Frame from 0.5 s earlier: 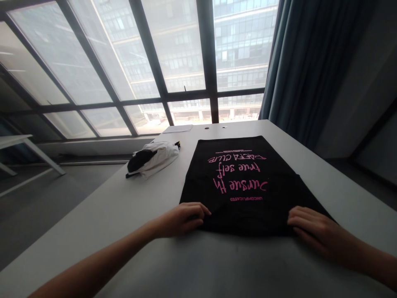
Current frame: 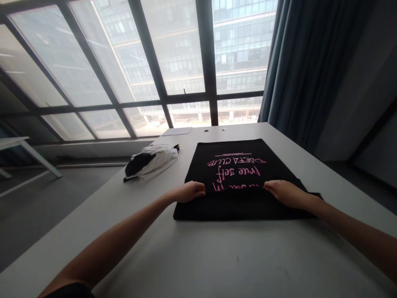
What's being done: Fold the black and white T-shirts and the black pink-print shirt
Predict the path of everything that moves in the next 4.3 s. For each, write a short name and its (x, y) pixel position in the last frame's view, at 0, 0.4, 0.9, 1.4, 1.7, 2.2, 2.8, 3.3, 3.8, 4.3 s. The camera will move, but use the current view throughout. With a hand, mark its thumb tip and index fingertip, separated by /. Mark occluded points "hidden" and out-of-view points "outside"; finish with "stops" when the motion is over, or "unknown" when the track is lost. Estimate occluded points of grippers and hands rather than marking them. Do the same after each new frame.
black pink-print shirt: (239, 179) (239, 179) (238, 177) (237, 168) stops
left hand: (206, 195)/(203, 196) (196, 200)/(192, 201) (190, 194)/(186, 196) (199, 170)/(195, 171) (197, 164)/(194, 166) (197, 162)/(195, 164) (197, 163)/(195, 165) (196, 163)/(195, 164) (196, 163)/(196, 161) (235, 174)/(234, 166)
right hand: (266, 188)/(266, 193) (284, 192)/(287, 194) (298, 186)/(297, 189) (277, 166)/(279, 168) (278, 159)/(278, 161) (273, 157)/(273, 158) (271, 157)/(272, 158) (271, 159)/(272, 159) (270, 160)/(271, 157) (235, 172)/(234, 164)

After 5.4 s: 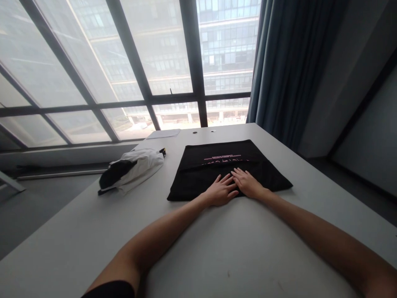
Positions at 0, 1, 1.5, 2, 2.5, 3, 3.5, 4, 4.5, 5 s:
left hand: (238, 194)/(241, 184) (207, 172)/(206, 167) (229, 183)/(230, 172) (214, 178)/(214, 171) (196, 182)/(195, 174) (195, 181)/(194, 173) (188, 178)/(187, 171) (197, 183)/(197, 175) (183, 169)/(183, 168) (185, 166)/(183, 169)

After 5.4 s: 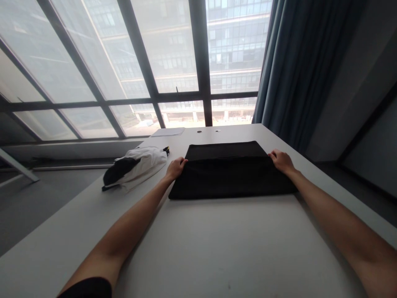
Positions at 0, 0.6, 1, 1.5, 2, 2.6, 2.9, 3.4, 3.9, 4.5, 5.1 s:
left hand: (187, 161)/(186, 164) (215, 169)/(214, 163) (217, 174)/(213, 165) (204, 171)/(200, 164) (218, 180)/(217, 170) (233, 203)/(237, 187) (233, 208)/(238, 190) (218, 186)/(222, 176) (187, 199)/(194, 186) (171, 203)/(179, 197) (172, 200)/(180, 195)
right hand: (268, 155)/(270, 157) (245, 164)/(244, 160) (243, 170)/(243, 163) (263, 165)/(263, 159) (247, 174)/(245, 166) (236, 189)/(231, 177) (237, 190)/(230, 177) (248, 176)/(243, 166) (274, 180)/(268, 174) (296, 194)/(286, 186) (298, 192)/(287, 189)

